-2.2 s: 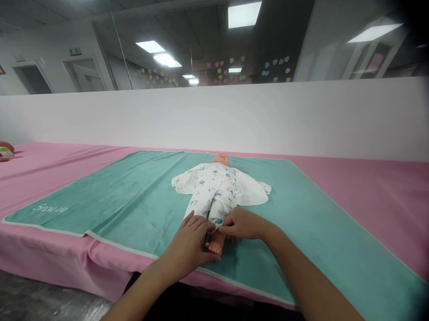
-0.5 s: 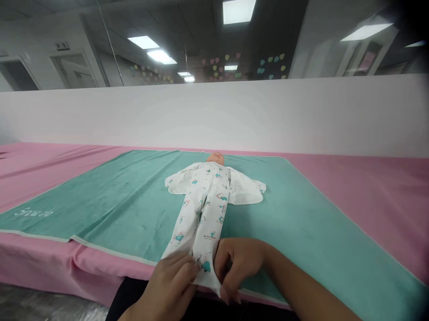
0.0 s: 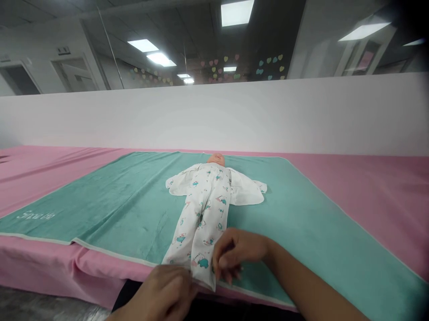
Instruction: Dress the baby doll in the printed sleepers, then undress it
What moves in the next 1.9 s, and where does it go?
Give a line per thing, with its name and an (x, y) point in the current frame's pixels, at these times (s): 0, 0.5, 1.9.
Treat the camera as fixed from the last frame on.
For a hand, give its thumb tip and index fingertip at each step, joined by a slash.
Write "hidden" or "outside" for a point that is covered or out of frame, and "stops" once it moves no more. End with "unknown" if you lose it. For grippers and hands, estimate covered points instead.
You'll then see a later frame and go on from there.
white printed baby pants: (204, 214) (211, 215) (229, 217)
white printed baby wrap top: (233, 183) (233, 183) (195, 174)
left hand: (190, 281)/(186, 298) (198, 177)/(201, 171) (181, 183)/(184, 175)
right hand: (220, 264)/(218, 275) (219, 196)/(221, 181) (211, 165)/(211, 166)

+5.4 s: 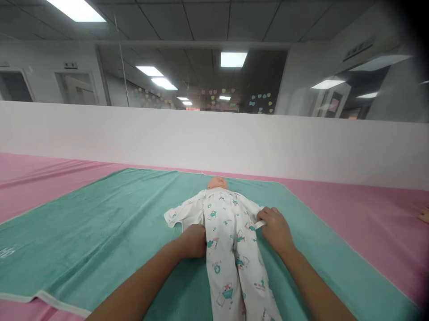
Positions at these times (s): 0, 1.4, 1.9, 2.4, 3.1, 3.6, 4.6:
left hand: (212, 246)/(210, 247) (213, 247)/(212, 246) (213, 247)/(212, 246) (214, 247)/(216, 243) (202, 236)/(200, 243) (202, 235)/(198, 240) (194, 205)/(190, 212)
right hand: (269, 222)/(260, 224) (257, 220)/(261, 220) (259, 209)/(256, 207) (237, 229)/(239, 233) (250, 205)/(244, 212) (219, 200)/(219, 194) (204, 248)/(199, 250)

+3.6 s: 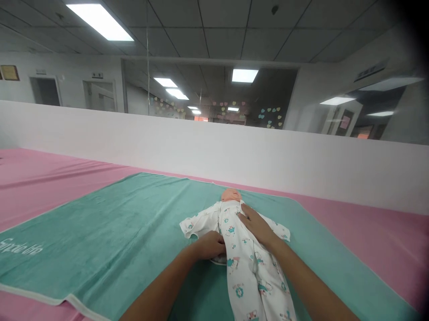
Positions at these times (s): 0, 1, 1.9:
white printed baby wrap top: (214, 218) (227, 216) (259, 227)
left hand: (224, 250)/(220, 255) (213, 217)/(209, 224) (256, 203)/(252, 206)
right hand: (240, 214)/(238, 207) (230, 266)/(223, 267) (232, 275)/(236, 283)

